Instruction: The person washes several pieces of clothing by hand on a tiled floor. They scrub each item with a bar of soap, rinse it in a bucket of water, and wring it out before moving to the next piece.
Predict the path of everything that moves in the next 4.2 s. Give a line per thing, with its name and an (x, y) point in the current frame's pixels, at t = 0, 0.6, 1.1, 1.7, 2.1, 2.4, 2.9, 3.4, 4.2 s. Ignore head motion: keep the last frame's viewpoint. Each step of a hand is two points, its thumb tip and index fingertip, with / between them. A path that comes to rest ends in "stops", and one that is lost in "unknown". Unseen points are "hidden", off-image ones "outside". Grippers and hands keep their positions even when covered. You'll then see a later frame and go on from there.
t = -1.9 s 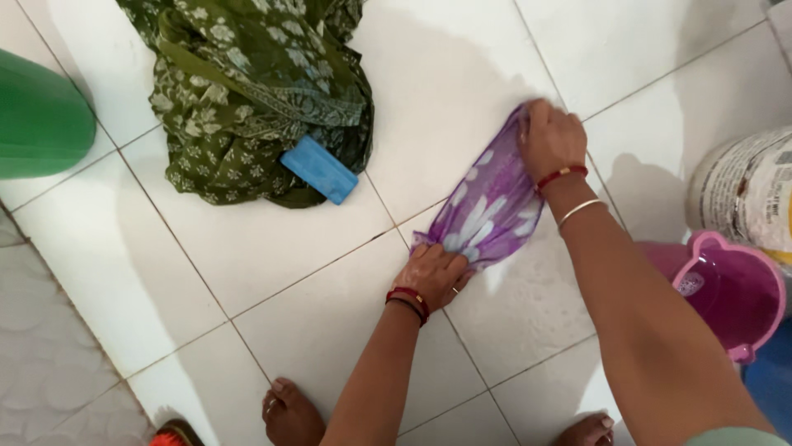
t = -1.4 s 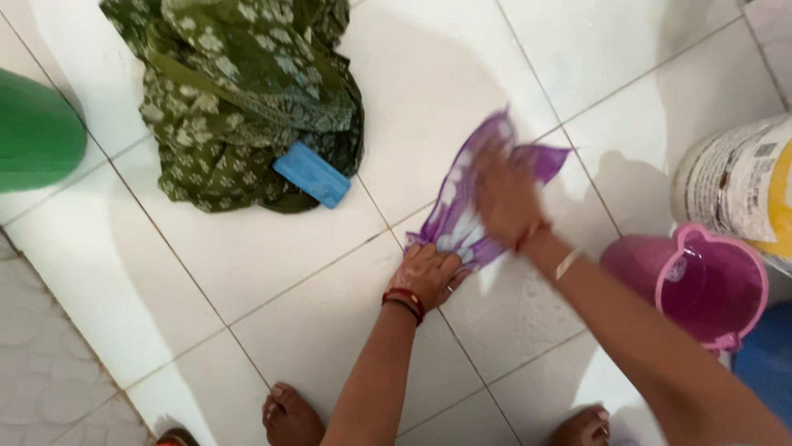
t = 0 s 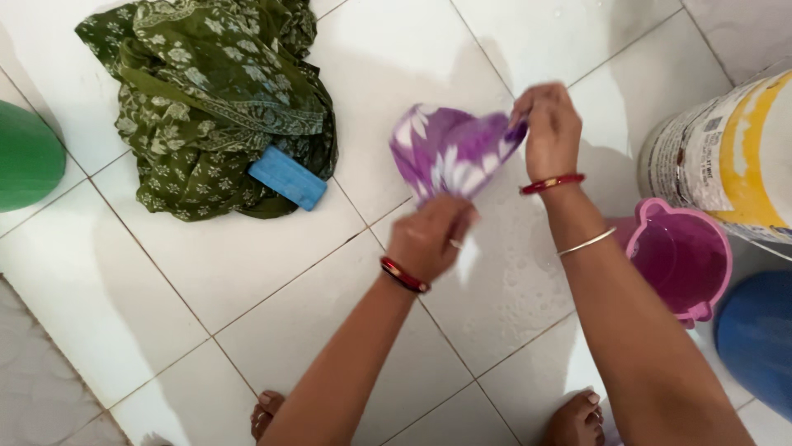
purple and white floral cloth: (450, 151) (478, 166) (475, 172) (440, 210) (491, 174) (552, 225) (618, 231) (636, 226) (678, 226)
left hand: (467, 211)/(462, 205) (451, 235)/(419, 191) (452, 233)/(417, 190) (410, 214)/(411, 201) (460, 124)/(457, 132) (533, 108)/(536, 112) (691, 50)/(677, 96) (684, 81)/(705, 44) (710, 197)/(635, 164)
right hand: (533, 107)/(521, 106) (455, 163)/(455, 126) (440, 196)/(439, 154) (458, 163)/(448, 185) (509, 161)/(495, 175) (638, 152)/(581, 173) outside/(715, 132) outside/(670, 140) outside

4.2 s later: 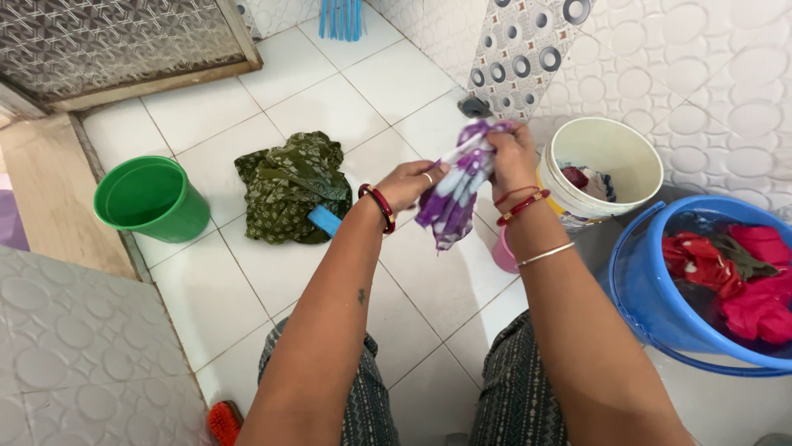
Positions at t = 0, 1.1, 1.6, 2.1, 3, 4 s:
purple and white floral cloth: (457, 186) (431, 223) (450, 201) (438, 190) (415, 170) (413, 216)
left hand: (441, 163)/(441, 171) (428, 139)/(445, 158) (447, 155)/(456, 165) (428, 139)/(440, 163) (415, 129)/(419, 108) (417, 123)/(422, 138)
right hand: (490, 135)/(494, 124) (431, 146)/(435, 164) (449, 134)/(445, 148) (430, 128)/(433, 156) (426, 139)/(420, 151) (432, 110)/(427, 137)

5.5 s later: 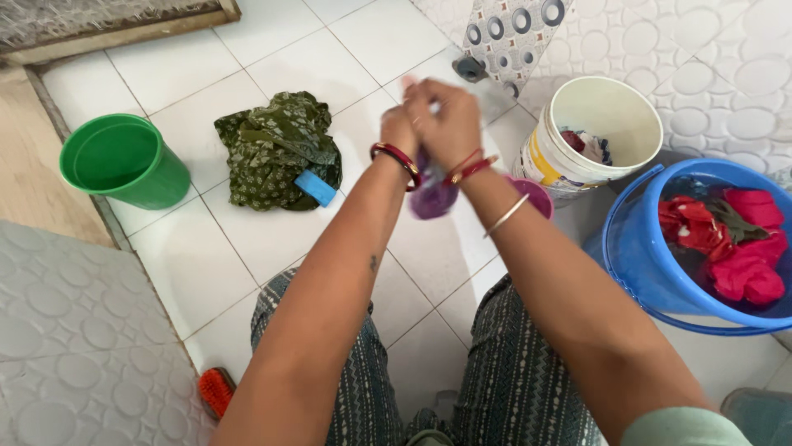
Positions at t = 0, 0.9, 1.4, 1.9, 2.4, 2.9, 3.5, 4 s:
purple and white floral cloth: (432, 183) (439, 186) (456, 163) (439, 136) (431, 175) (430, 180) (420, 161) (433, 140)
left hand: (414, 81)/(431, 108) (439, 77)/(450, 118) (482, 123)/(467, 151) (423, 88)/(428, 108) (425, 103)/(431, 119) (429, 110)/(433, 121) (413, 90)/(415, 111) (424, 83)/(410, 126)
right hand: (415, 85)/(418, 100) (442, 70)/(441, 93) (529, 50)/(511, 79) (484, 69)/(466, 88) (433, 74)/(432, 95) (438, 80)/(436, 103) (415, 99)/(416, 100) (480, 77)/(483, 91)

